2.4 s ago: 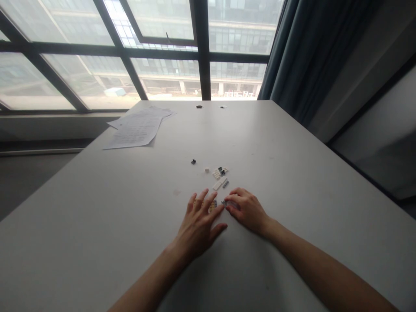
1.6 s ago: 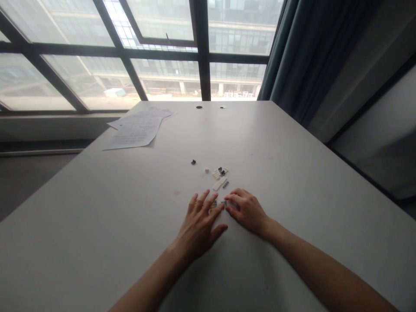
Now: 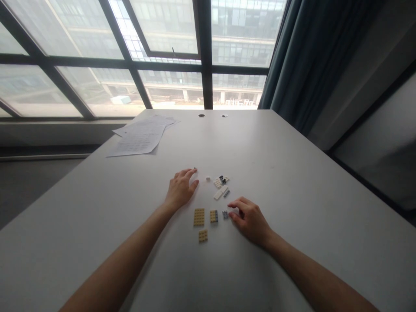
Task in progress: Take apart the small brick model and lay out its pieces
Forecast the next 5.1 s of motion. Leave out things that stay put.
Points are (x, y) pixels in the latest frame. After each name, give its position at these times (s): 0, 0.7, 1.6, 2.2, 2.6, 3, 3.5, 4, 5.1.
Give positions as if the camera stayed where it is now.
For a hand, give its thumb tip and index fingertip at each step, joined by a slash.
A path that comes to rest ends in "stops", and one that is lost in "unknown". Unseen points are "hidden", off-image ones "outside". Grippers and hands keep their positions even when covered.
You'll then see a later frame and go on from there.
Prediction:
long white tile: (220, 193) (220, 193) (219, 194) (226, 210) (219, 216) (214, 226) (212, 233) (211, 236) hidden
left hand: (196, 180)/(196, 170) (199, 181)/(202, 180) (217, 195)/(216, 196) (223, 213)/(224, 214) (216, 224)/(221, 223) (210, 230)/(211, 231) (206, 239)/(210, 235) (204, 244)/(209, 245) (214, 251)/(220, 241)
right hand: (231, 213)/(228, 209) (232, 212)/(228, 209) (232, 210)/(228, 206) (230, 209)/(227, 214) (222, 219)/(222, 224) (219, 226)/(219, 229) (219, 233)/(219, 231) (217, 238)/(217, 240) (211, 243)/(217, 229)

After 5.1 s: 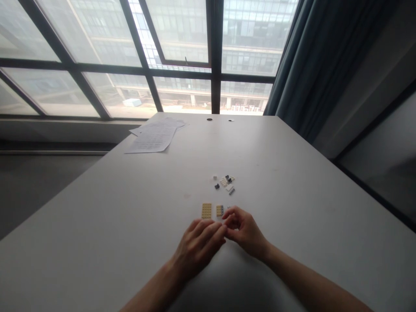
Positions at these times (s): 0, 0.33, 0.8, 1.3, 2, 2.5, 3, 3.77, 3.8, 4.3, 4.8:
long white tile: (230, 188) (230, 188) (229, 187) (241, 192) (250, 207) (234, 236) (230, 236) (226, 233) (226, 233) (227, 229) (227, 229)
left hand: (221, 240)/(227, 230) (218, 234)/(220, 224) (218, 237)/(220, 227) (215, 232)/(220, 224) (224, 241)/(221, 238) (228, 250)/(223, 241) (224, 242)/(224, 242) (208, 223)/(210, 220) (209, 223)/(211, 221) (220, 235)/(220, 235) (216, 230)/(220, 223)
right hand: (219, 232)/(224, 221) (232, 195)/(234, 190) (229, 188)/(229, 185) (243, 191)/(239, 192) (254, 204)/(248, 208) (235, 245)/(232, 230) (233, 242)/(230, 232) (227, 240)/(225, 228) (227, 239)/(224, 227) (228, 235)/(224, 225) (231, 222)/(229, 211)

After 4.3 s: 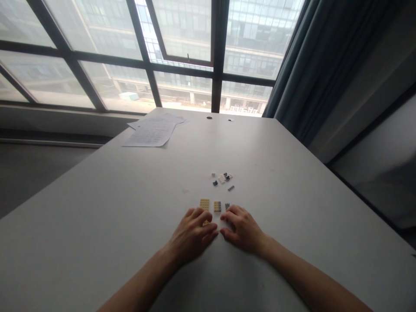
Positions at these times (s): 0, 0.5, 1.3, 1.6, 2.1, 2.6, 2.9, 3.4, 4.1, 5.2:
white studded plate: (222, 179) (222, 179) (219, 179) (218, 179) (201, 192) (218, 203) (228, 217) (227, 214) (225, 215) (225, 218)
white studded plate: (230, 178) (230, 178) (226, 177) (224, 177) (241, 207) (241, 205) stops
left hand: (217, 230)/(217, 230) (213, 225)/(216, 218) (224, 181)/(220, 181) (219, 184)/(219, 179) (197, 190)/(202, 188) (220, 208)/(216, 202) (229, 226)/(226, 214) (223, 222)/(228, 208) (224, 222)/(226, 211) (225, 221)/(223, 210)
right hand: (224, 230)/(221, 221) (228, 218)/(226, 207) (225, 181)/(221, 176) (225, 180)/(221, 175) (244, 211)/(238, 206) (237, 208)/(234, 206) (229, 213)/(225, 225) (227, 216)/(230, 220) (225, 221)/(230, 226) (227, 215)/(220, 225)

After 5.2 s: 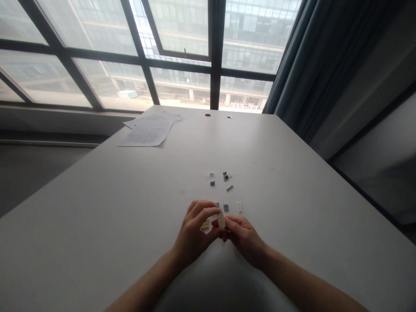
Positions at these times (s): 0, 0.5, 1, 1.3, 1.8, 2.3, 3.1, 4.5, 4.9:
white studded plate: (222, 221) (219, 224) (223, 221) (217, 215) (213, 211) (212, 211) (207, 204) (233, 224) (234, 224)
white studded plate: (239, 207) (239, 207) (239, 207) (240, 206) (241, 206) (246, 198) (248, 198) (243, 224) (240, 224)
left hand: (223, 224)/(221, 213) (222, 227)/(222, 219) (224, 227)/(225, 216) (219, 220)/(218, 210) (212, 215)/(211, 206) (212, 215)/(211, 205) (208, 209)/(205, 194) (234, 231)/(237, 219) (236, 229)/(234, 225)
right hand: (225, 218)/(218, 228) (220, 227)/(226, 232) (224, 224)/(225, 212) (233, 217)/(233, 203) (238, 206)/(235, 202) (251, 195)/(243, 194) (253, 194)/(245, 193) (243, 231)/(239, 216) (239, 229)/(236, 218)

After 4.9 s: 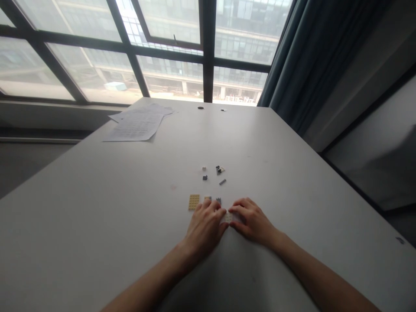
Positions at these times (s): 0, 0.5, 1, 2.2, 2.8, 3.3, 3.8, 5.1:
small cream piece: (222, 170) (222, 170) (222, 170) (229, 176) (235, 184) (228, 173) hidden (227, 174)
small white brick: (204, 168) (204, 168) (204, 168) (204, 168) (204, 168) (204, 168) (203, 169) (205, 222)
left hand: (228, 223)/(226, 219) (225, 217)/(225, 207) (178, 192)/(178, 188) (178, 193)/(179, 190) (185, 198)/(187, 196) (184, 198)/(187, 196) (184, 198)/(187, 197) (202, 224)/(207, 221)
right hand: (232, 223)/(229, 212) (232, 221)/(229, 208) (231, 177)/(227, 171) (230, 179)/(229, 177) (239, 185)/(236, 186) (227, 173)/(223, 171) (210, 172)/(202, 175) (208, 223)/(205, 225)

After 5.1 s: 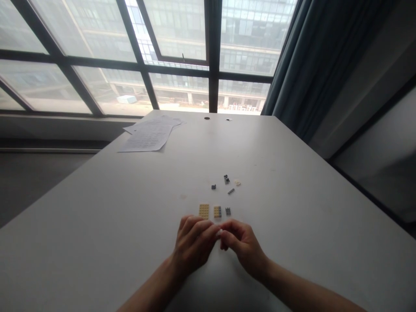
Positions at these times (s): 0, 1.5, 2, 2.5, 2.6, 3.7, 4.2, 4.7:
small white brick: (220, 232) (219, 231) (219, 232) (219, 232) (221, 232) (218, 237) (246, 207) (248, 214)
left hand: (215, 235)/(219, 231) (216, 235)/(218, 234) (217, 235)/(217, 235) (219, 236)/(218, 235) (218, 236)/(220, 233) (217, 237)/(218, 234) (206, 226)/(208, 223) (204, 222)/(207, 221)
right hand: (221, 233)/(218, 235) (221, 234)/(219, 231) (221, 233)/(221, 229) (222, 234)/(222, 230) (222, 231)/(219, 226) (220, 238)/(217, 234) (247, 206)/(246, 204) (250, 213)/(247, 215)

